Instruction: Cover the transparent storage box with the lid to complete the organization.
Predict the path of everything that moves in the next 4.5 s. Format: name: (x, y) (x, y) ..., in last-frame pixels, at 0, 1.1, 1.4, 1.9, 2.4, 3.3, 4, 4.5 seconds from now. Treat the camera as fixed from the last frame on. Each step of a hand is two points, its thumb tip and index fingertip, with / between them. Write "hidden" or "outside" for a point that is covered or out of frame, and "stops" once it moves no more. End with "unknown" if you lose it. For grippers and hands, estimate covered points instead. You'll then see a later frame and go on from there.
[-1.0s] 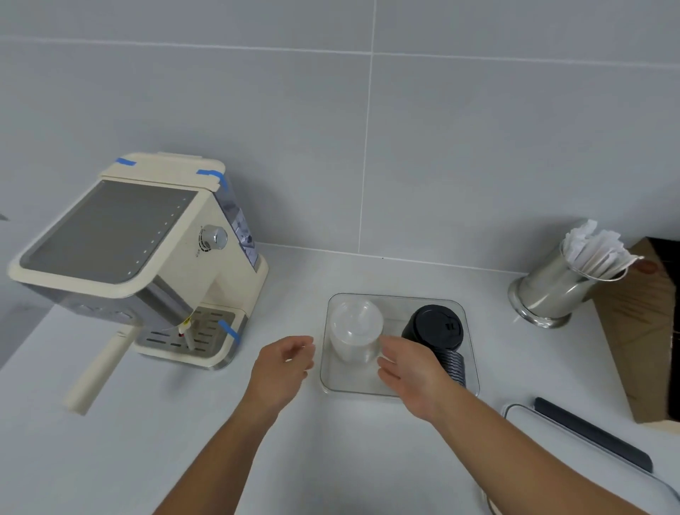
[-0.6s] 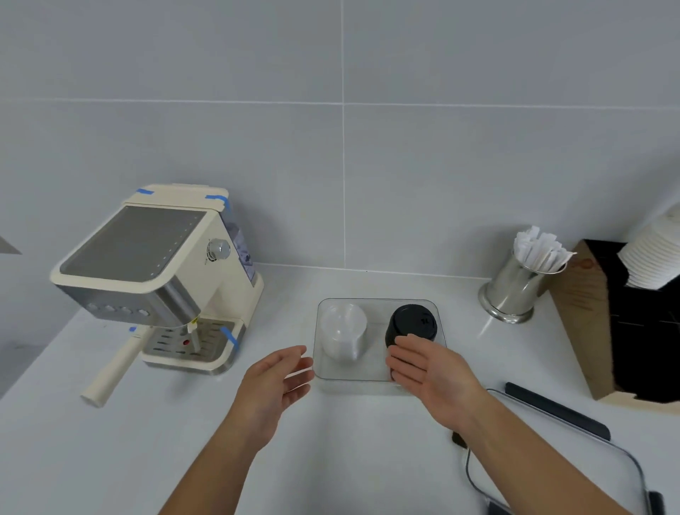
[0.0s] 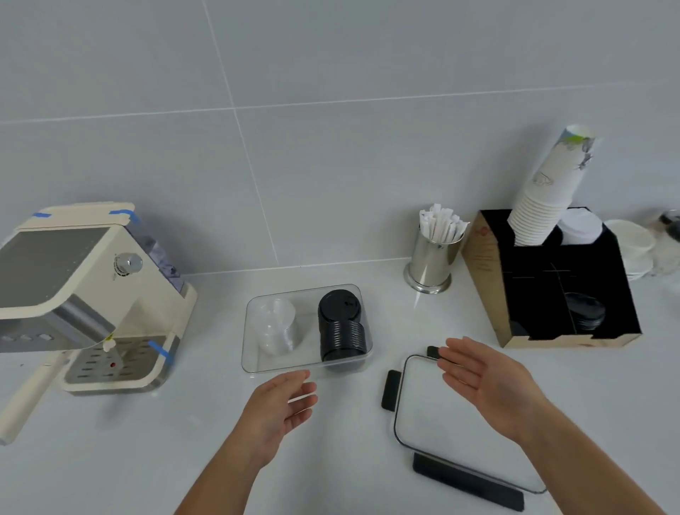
clear lid with black latches: (465, 427) (471, 422) (467, 424) (475, 411) (458, 374) (319, 324) (307, 315) (308, 327)
left hand: (306, 378)/(311, 378) (400, 388)/(398, 393) (404, 397)/(402, 388) (403, 401)/(403, 391) (377, 365)/(379, 354) (238, 326)/(243, 318) (232, 319)/(237, 314) (235, 339)/(240, 328)
right hand: (463, 343)/(449, 346) (550, 438)/(547, 434) (548, 439)/(545, 428) (549, 401)/(547, 403) (528, 359)/(522, 352) (389, 299)/(383, 300) (363, 298)/(363, 298) (361, 307)/(358, 300)

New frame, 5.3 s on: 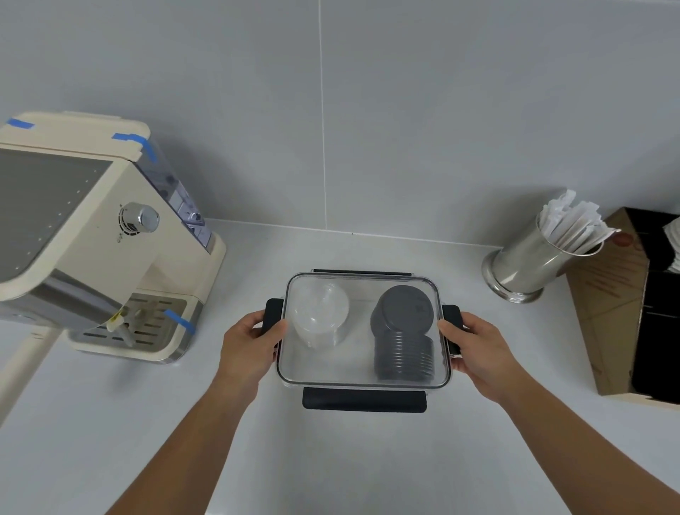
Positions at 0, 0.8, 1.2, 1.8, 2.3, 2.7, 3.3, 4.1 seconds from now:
clear lid with black latches: (363, 331) (364, 331) (364, 330) (364, 331) (366, 331) (367, 331) (363, 332) (350, 303)
transparent storage box holding cup lids: (363, 336) (363, 336) (363, 336) (363, 336) (363, 336) (363, 336) (362, 337) (349, 308)
left hand: (284, 319)/(274, 310) (284, 322)/(283, 315) (286, 322)/(279, 313) (337, 397)/(339, 345) (329, 401)/(335, 359) (333, 397)/(337, 358) (286, 330)/(279, 319) (280, 299)/(277, 287)
right hand: (438, 325)/(434, 320) (440, 322)/(439, 333) (439, 326)/(436, 338) (415, 317)/(423, 284) (389, 272)/(389, 283) (387, 272)/(393, 285) (439, 335)/(427, 308) (425, 311)/(418, 299)

